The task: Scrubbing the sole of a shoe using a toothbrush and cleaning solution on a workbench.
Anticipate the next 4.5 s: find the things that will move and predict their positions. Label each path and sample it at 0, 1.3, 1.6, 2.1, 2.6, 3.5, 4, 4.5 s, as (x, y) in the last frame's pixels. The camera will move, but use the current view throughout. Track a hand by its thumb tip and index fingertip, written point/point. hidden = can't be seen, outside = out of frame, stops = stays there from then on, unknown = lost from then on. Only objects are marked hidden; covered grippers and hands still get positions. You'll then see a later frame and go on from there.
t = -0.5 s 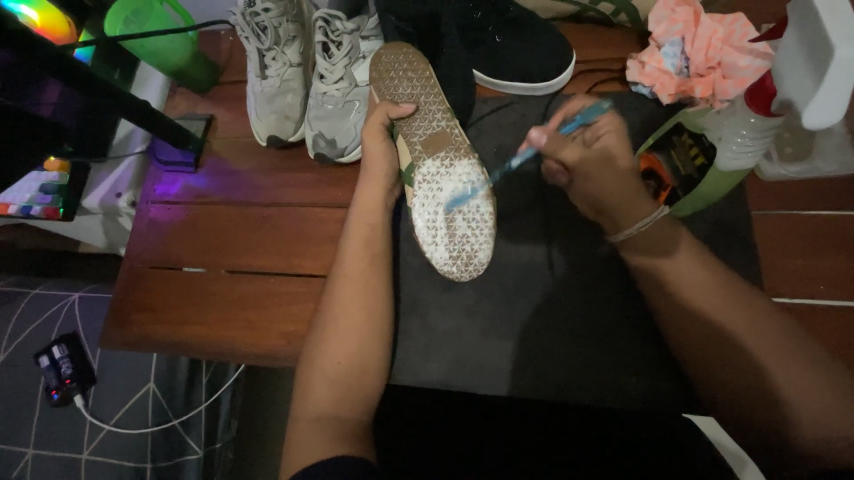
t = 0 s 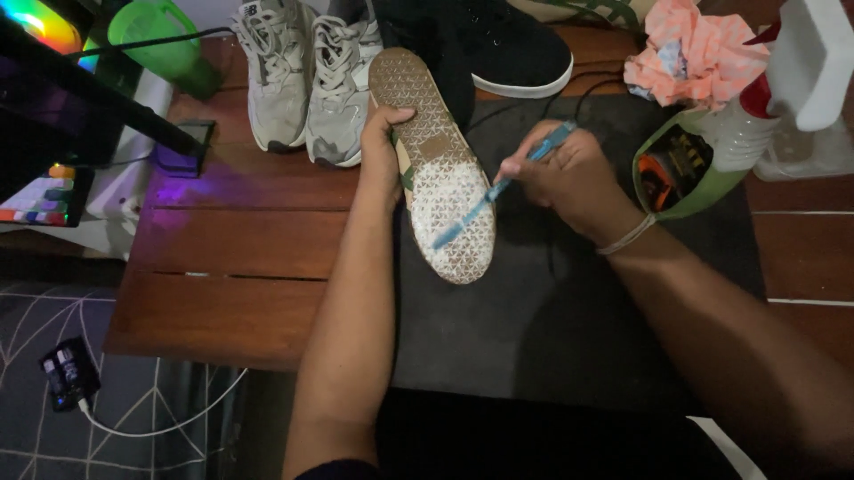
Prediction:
blue toothbrush: (504, 184) (507, 185) (508, 176) (512, 186) (535, 154) (537, 160) (524, 170) (532, 160)
right hand: (503, 157)/(516, 155) (506, 162)/(518, 169) (509, 156)/(520, 163) (512, 163)/(520, 168) (529, 130)/(540, 133) (530, 133)/(541, 135) (519, 145)/(531, 144) (527, 138)/(541, 139)

